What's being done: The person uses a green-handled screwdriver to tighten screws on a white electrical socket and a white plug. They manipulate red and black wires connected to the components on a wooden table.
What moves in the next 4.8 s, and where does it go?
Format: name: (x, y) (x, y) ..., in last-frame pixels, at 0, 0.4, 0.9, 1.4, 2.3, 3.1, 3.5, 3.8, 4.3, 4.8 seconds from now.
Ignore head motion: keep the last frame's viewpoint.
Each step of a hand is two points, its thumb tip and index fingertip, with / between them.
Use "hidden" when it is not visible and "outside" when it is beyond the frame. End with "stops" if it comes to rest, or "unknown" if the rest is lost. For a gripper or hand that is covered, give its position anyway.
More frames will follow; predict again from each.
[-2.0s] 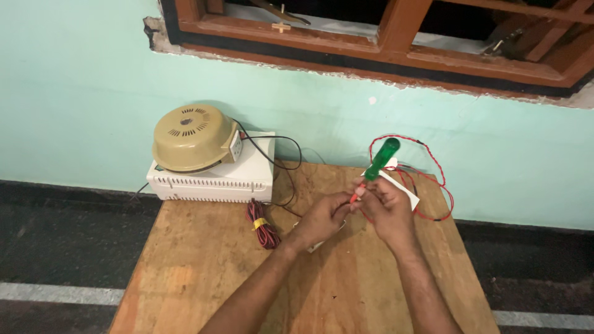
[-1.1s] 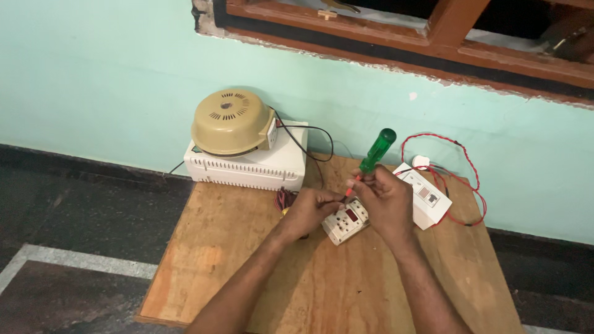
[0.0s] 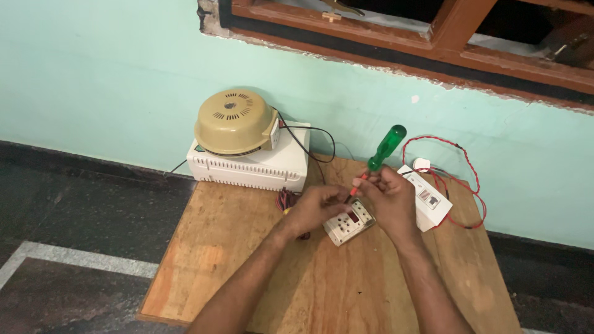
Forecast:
green-handled screwdriver: (375, 164) (365, 167) (370, 163) (375, 170) (375, 169) (391, 172) (385, 168) (386, 164) stops
white socket box with red switch: (349, 223) (349, 223) (349, 223) (349, 223) (349, 223) (361, 221) stops
left hand: (346, 207)/(349, 201) (353, 204)/(353, 197) (353, 192)/(354, 189) (357, 198)/(359, 193) (352, 205)/(355, 200) (355, 240)/(340, 211) (349, 242)/(339, 210) stops
right hand: (355, 182)/(359, 178) (354, 181)/(360, 181) (359, 182)/(357, 173) (359, 178)/(367, 178) (359, 185)/(368, 180) (383, 174)/(420, 137) (404, 155)/(409, 135) (407, 149)/(412, 140) (400, 129)/(409, 126) (391, 134)/(412, 130)

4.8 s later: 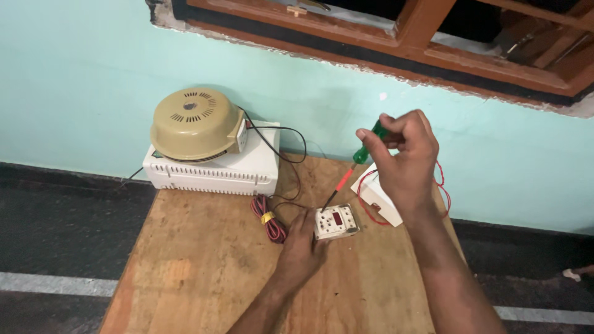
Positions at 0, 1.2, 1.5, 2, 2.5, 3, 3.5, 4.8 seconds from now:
green-handled screwdriver: (361, 156) (387, 192) (397, 193) (382, 196) (381, 193) (382, 191) (386, 193) (367, 153)
left hand: (328, 238)/(313, 207) (328, 245)/(317, 212) (329, 246)/(316, 212) (325, 248)/(330, 228) (326, 245)/(330, 226) (326, 247)/(327, 223) (324, 246)/(326, 221) (325, 224)/(309, 194)
right hand: (365, 129)/(386, 125) (398, 186)/(429, 164) (408, 186)/(442, 170) (388, 187)/(427, 170) (404, 183)/(423, 177) (402, 177)/(422, 163) (410, 171)/(438, 167) (378, 141)/(404, 123)

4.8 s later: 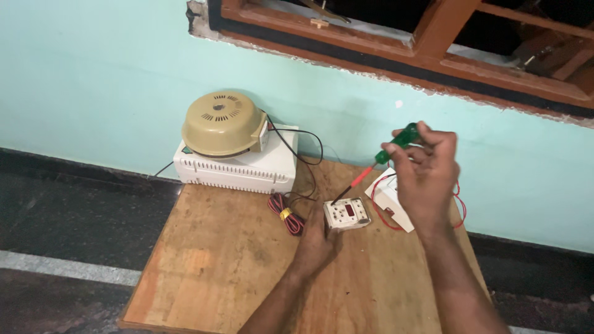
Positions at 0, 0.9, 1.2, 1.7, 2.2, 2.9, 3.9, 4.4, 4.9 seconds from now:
green-handled screwdriver: (382, 158) (358, 149) (354, 146) (351, 149) (344, 145) (348, 149) (385, 185) (370, 191) (372, 191)
right hand: (393, 147)/(418, 131) (363, 134)/(383, 122) (357, 125)/(375, 121) (354, 116)/(376, 123) (344, 128)/(355, 118) (344, 125)/(364, 118) (394, 181)/(420, 156) (382, 195)/(397, 171) (379, 178)/(398, 167)

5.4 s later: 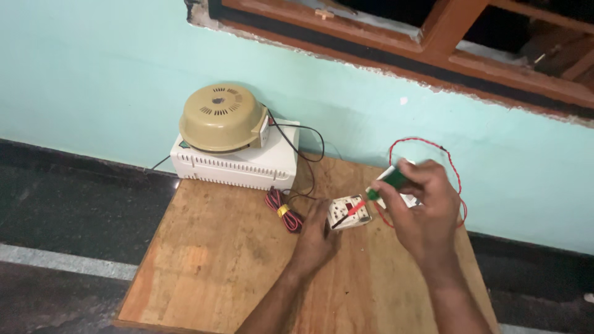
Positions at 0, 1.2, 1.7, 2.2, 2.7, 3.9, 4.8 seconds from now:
green-handled screwdriver: (373, 193) (356, 208) (267, 229) (418, 220) (423, 226) (423, 262) (397, 272)
white socket box with red switch: (348, 212) (258, 188) (204, 201) (184, 215) stops
white three-pin plug: hidden (404, 163) (404, 163) (404, 163) hidden (241, 217) (295, 277)
coiled red and black wire: (283, 211) (282, 220) (236, 205) (228, 215) stops
twisted red wire: (448, 156) (448, 156) (448, 156) (448, 156) (448, 167) (340, 205) (347, 286)
left hand: (339, 224)/(334, 201) (260, 203)/(243, 165) (209, 219)/(192, 186) (332, 189)/(333, 177) (412, 165)/(408, 164) (240, 229)/(253, 206) (291, 290)/(300, 263)
right hand: (382, 186)/(403, 167) (340, 215)/(345, 196) (233, 243)/(240, 226) (393, 220)/(412, 202) (397, 223)/(417, 195) (407, 263)/(410, 247) (454, 285)/(414, 256)

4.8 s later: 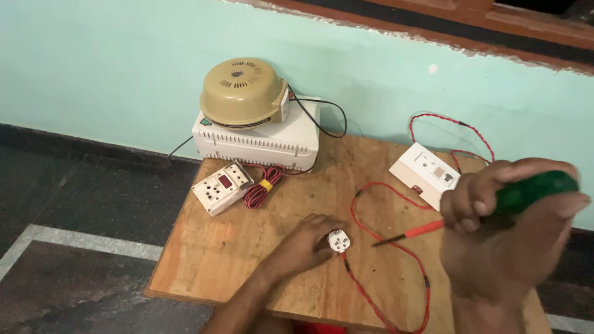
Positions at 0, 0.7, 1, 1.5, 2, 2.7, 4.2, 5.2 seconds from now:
green-handled screwdriver: (483, 210) (406, 191) (422, 187) (420, 186) (408, 154) (412, 152) (380, 150) (389, 141)
white three-pin plug: (339, 241) (344, 239) (344, 239) (345, 233) (349, 203) stops
twisted red wire: (399, 247) (369, 227) (370, 225) (373, 224) (385, 222) (388, 222) (386, 213) (384, 215)
left hand: (334, 255)/(342, 228) (340, 256)/(348, 227) (340, 256)/(349, 226) (341, 248)/(349, 223) (346, 215)/(352, 197) (347, 216)/(352, 198) (358, 213)/(353, 195) (355, 215)/(354, 200)
right hand: (573, 209)/(498, 196) (454, 176)/(434, 174) (463, 165)/(449, 161) (451, 159)/(446, 162) (450, 117)/(441, 122) (460, 114)/(448, 121) (413, 102)/(396, 123) (399, 117)/(408, 105)

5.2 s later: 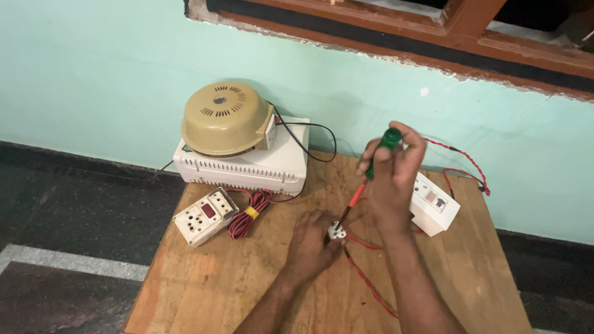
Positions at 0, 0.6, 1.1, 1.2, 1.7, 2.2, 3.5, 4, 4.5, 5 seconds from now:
green-handled screwdriver: (371, 173) (388, 179) (378, 176) (380, 176) (377, 174) (374, 173) (376, 176) (408, 173) (366, 227) (317, 243)
white three-pin plug: (336, 231) (336, 227) (337, 231) (336, 229) (336, 231) (336, 231) (337, 232) (336, 234) (325, 257) (320, 258)
twisted red wire: (369, 246) (366, 242) (364, 243) (361, 241) (360, 243) (361, 243) (361, 243) (389, 254) (374, 304) (396, 261)
left hand: (341, 242)/(340, 227) (341, 239)/(339, 225) (341, 241)/(339, 225) (341, 241)/(338, 225) (342, 243)/(339, 222) (343, 243)/(339, 223) (343, 243)/(339, 225) (337, 250)/(344, 220) (325, 270)/(330, 242) (322, 271)/(318, 256)
right hand: (381, 149)/(391, 135) (376, 188)/(374, 180) (365, 193)/(370, 190) (367, 193)/(364, 189) (363, 195)/(362, 184) (363, 197)/(362, 183) (363, 198)/(361, 187) (397, 199)/(392, 192) (363, 251)/(370, 240) (321, 269)/(326, 250)

